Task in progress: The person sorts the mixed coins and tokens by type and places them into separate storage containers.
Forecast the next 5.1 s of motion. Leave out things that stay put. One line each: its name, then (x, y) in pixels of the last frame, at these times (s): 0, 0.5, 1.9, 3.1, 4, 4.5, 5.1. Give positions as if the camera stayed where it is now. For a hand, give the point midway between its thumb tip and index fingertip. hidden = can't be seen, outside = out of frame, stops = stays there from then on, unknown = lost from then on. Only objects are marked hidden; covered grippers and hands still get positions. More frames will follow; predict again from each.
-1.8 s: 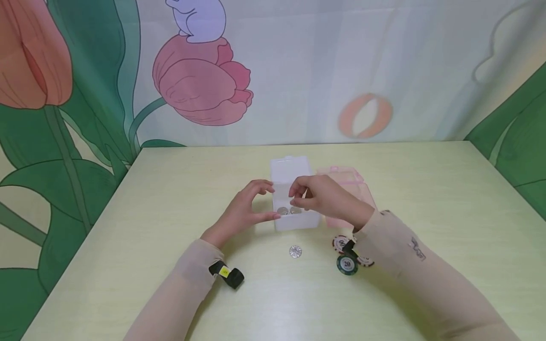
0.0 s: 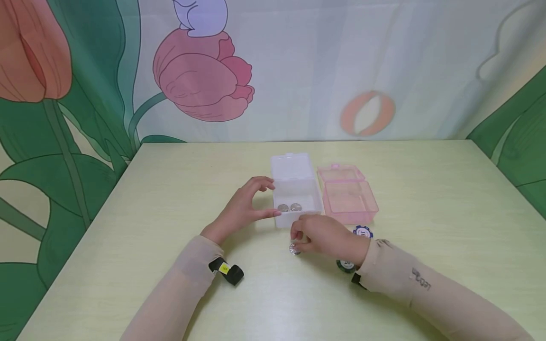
silver coin: (294, 248) (293, 249) (293, 251) (293, 218) (290, 206) (288, 208) (285, 210)
right hand: (292, 241) (293, 245) (292, 244) (292, 210) (288, 198) stops

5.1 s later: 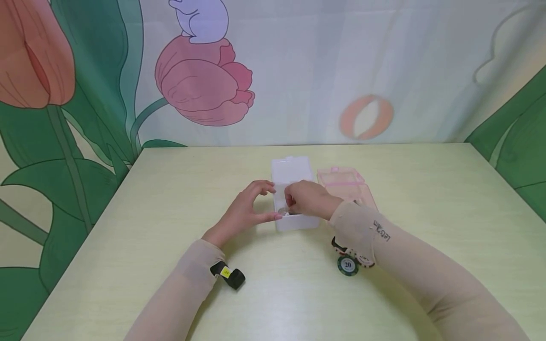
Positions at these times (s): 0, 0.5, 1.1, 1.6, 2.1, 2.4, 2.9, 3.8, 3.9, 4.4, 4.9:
left hand: (277, 202) (277, 201) (278, 202) (281, 201) (305, 214) (321, 226) (341, 243) (342, 258) stops
right hand: (289, 206) (288, 205) (292, 200) (309, 197) (336, 189) (350, 190) (361, 195) stops

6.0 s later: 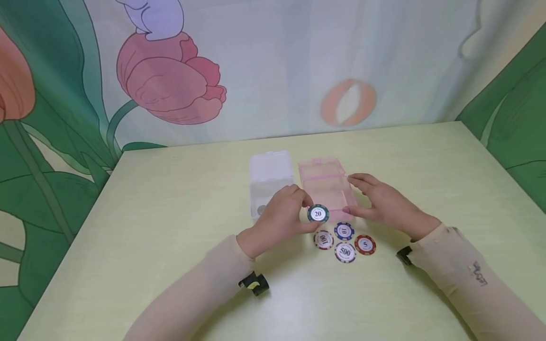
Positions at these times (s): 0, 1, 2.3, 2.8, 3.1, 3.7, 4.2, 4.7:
green 20 poker chip: (317, 214) (319, 199) (320, 204) stops
left hand: (311, 213) (314, 197) (321, 213) (321, 229) (322, 232) stops

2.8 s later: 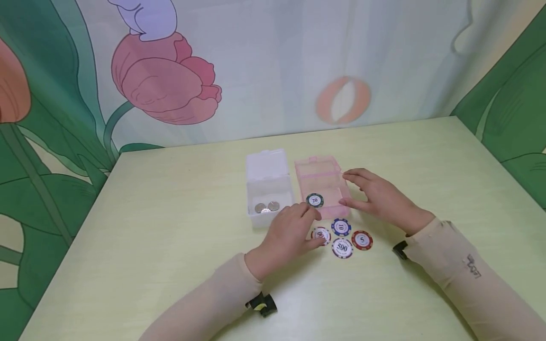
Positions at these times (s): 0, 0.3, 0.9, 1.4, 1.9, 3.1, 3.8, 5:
pale pink 100 poker chip: (321, 236) (321, 236) (323, 236) (322, 239) (324, 238) (320, 196) (328, 193) (329, 200)
left hand: (317, 225) (319, 229) (318, 233) (318, 235) (319, 233) (316, 195) (323, 192) (326, 194)

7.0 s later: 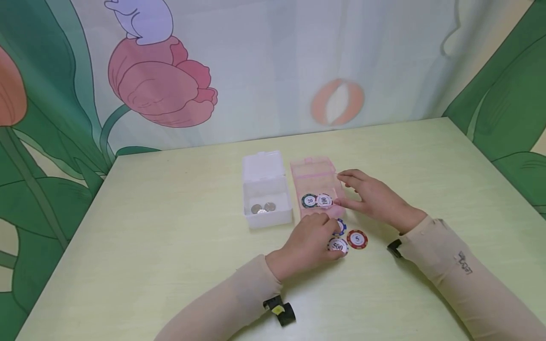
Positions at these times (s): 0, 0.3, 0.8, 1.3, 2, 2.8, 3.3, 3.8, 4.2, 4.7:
purple 500 poker chip: (338, 246) (338, 247) (337, 247) (337, 248) (337, 245) (333, 233) (323, 220) (313, 199) (315, 193) (310, 209)
left hand: (335, 238) (333, 242) (332, 242) (331, 243) (332, 241) (326, 230) (317, 217) (309, 199) (310, 193) (310, 191)

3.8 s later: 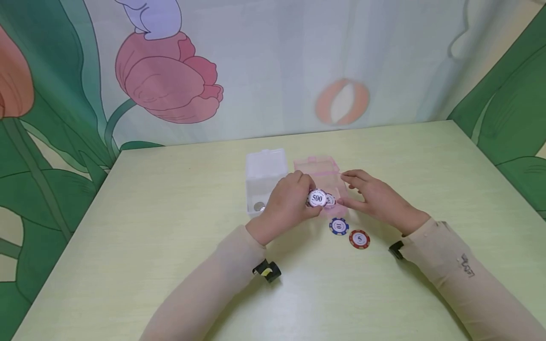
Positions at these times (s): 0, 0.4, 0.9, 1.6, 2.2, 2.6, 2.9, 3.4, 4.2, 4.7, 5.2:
left hand: (312, 198) (314, 192) (314, 190) (320, 194) (325, 204) (329, 212) (334, 220) (343, 229) (351, 234) stops

